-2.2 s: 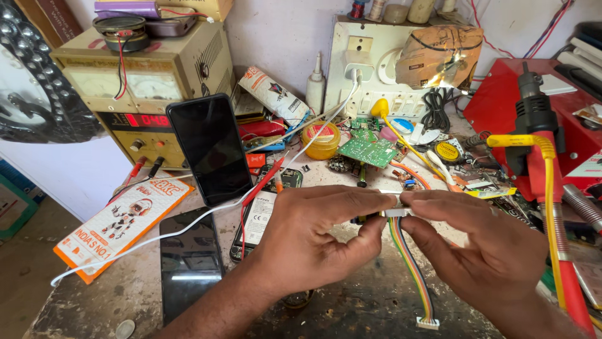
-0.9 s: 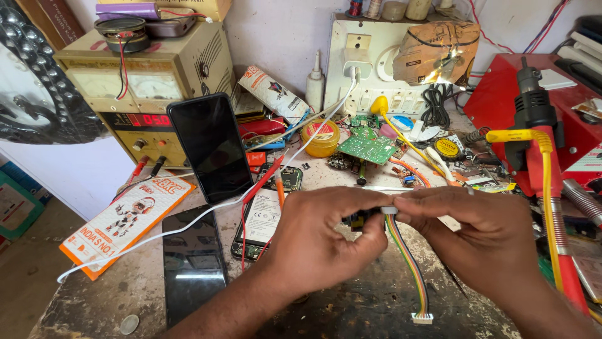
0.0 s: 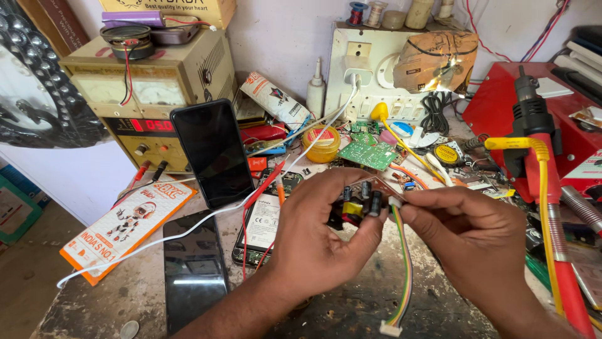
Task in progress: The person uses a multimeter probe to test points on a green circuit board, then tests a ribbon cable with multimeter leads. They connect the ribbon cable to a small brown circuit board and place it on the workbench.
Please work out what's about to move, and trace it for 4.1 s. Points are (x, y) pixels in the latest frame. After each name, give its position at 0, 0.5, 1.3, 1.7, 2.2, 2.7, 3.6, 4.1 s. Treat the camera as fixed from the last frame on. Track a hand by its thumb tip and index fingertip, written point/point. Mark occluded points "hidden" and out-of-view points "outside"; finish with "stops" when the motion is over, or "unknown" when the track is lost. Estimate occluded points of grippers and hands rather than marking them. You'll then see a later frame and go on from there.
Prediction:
green circuit board: (362, 200) (384, 219) (396, 231) (391, 222) (396, 217) (411, 194) (392, 236) (401, 235)
multicolored ribbon cable: (407, 264) (400, 270) (406, 278) (399, 273) (398, 268) (431, 199) (427, 226) (426, 223)
left hand: (380, 219)/(375, 180) (379, 229)/(378, 197) (384, 234)/(385, 215) (382, 229)/(383, 203) (376, 231)/(377, 203) (409, 239)/(398, 198) (421, 304)/(397, 200) (414, 294)/(409, 172)
right hand: (410, 214)/(412, 196) (412, 228)/(419, 200) (412, 235)/(419, 216) (408, 229)/(414, 204) (402, 239)/(415, 194) (435, 211)/(444, 188) (434, 239)/(425, 212) (433, 239)/(432, 210)

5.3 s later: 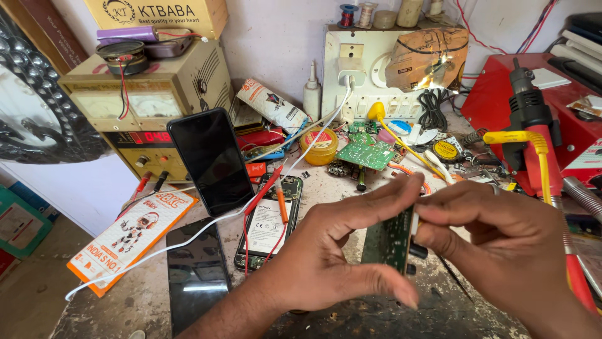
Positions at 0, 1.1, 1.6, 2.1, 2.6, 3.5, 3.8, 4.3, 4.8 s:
green circuit board: (390, 240) (418, 202) (420, 205) (438, 190) (436, 190) (388, 163) (372, 201) (376, 236) (365, 249)
multicolored ribbon cable: (416, 223) (431, 214) (435, 219) (426, 201) (423, 204) (417, 236) (405, 282) (384, 307) (384, 307)
small solder wire spool: (423, 200) (423, 200) (423, 200) (423, 200) (423, 200) (423, 200) (423, 200) (423, 200) (458, 197)
left hand: (402, 298)/(408, 198) (420, 261)/(425, 224) (405, 254)/(427, 236) (419, 248)/(423, 207) (423, 252)/(431, 222) (373, 231)/(403, 213) (357, 238)/(378, 228) (351, 251)/(374, 246) (341, 207)/(351, 190)
right hand: (423, 234)/(425, 210) (440, 218)/(450, 197) (441, 218)/(453, 200) (445, 212)/(457, 189) (444, 214)/(457, 197) (438, 195)/(421, 185) (389, 225)/(388, 220) (416, 231)/(423, 225) (444, 211)/(455, 189)

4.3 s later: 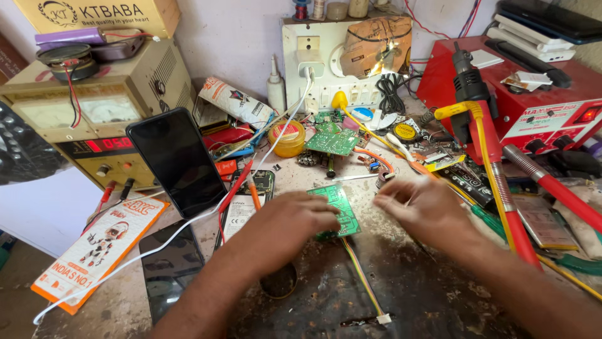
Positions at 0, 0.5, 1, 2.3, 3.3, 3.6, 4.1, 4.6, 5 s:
green circuit board: (335, 209) (323, 218) stops
small round flux tin: (278, 281) (278, 281) (278, 281) (278, 281) (358, 199) (367, 196) (367, 196) (361, 201) (357, 201)
small solder wire spool: (385, 179) (412, 173) (409, 192) (296, 201) (302, 200) (304, 199) (305, 205) (310, 210) (310, 212)
left hand: (316, 227)/(336, 220) (302, 187)/(310, 171) (321, 203)/(323, 186) (307, 200)/(309, 199) (327, 215)/(324, 204) (327, 192)/(322, 181) (327, 199)/(322, 189) (331, 202)/(319, 198) (329, 205)/(319, 201)
right hand: (375, 203)/(382, 198) (399, 183)/(407, 163) (424, 193)/(408, 169) (334, 200)/(335, 184) (354, 227)/(353, 171) (365, 217)/(371, 151) (364, 220)/(372, 159) (355, 234)/(366, 159) (353, 234)/(364, 159)

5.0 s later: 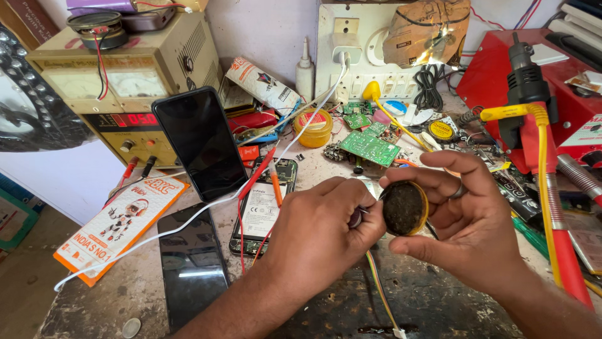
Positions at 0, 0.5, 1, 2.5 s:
small round flux tin: (404, 208) (410, 203) (439, 191) (419, 205)
small solder wire spool: (356, 218) (350, 207) (347, 204) (337, 228)
yellow soldering iron: (505, 112) (505, 112) (505, 112) (516, 329)
left hand: (376, 211)/(365, 205) (378, 197)/(370, 187) (362, 204)/(357, 192) (350, 239)/(350, 232)
right hand: (400, 247)/(423, 160) (408, 239)/(431, 152) (434, 198)/(451, 165) outside/(531, 328)

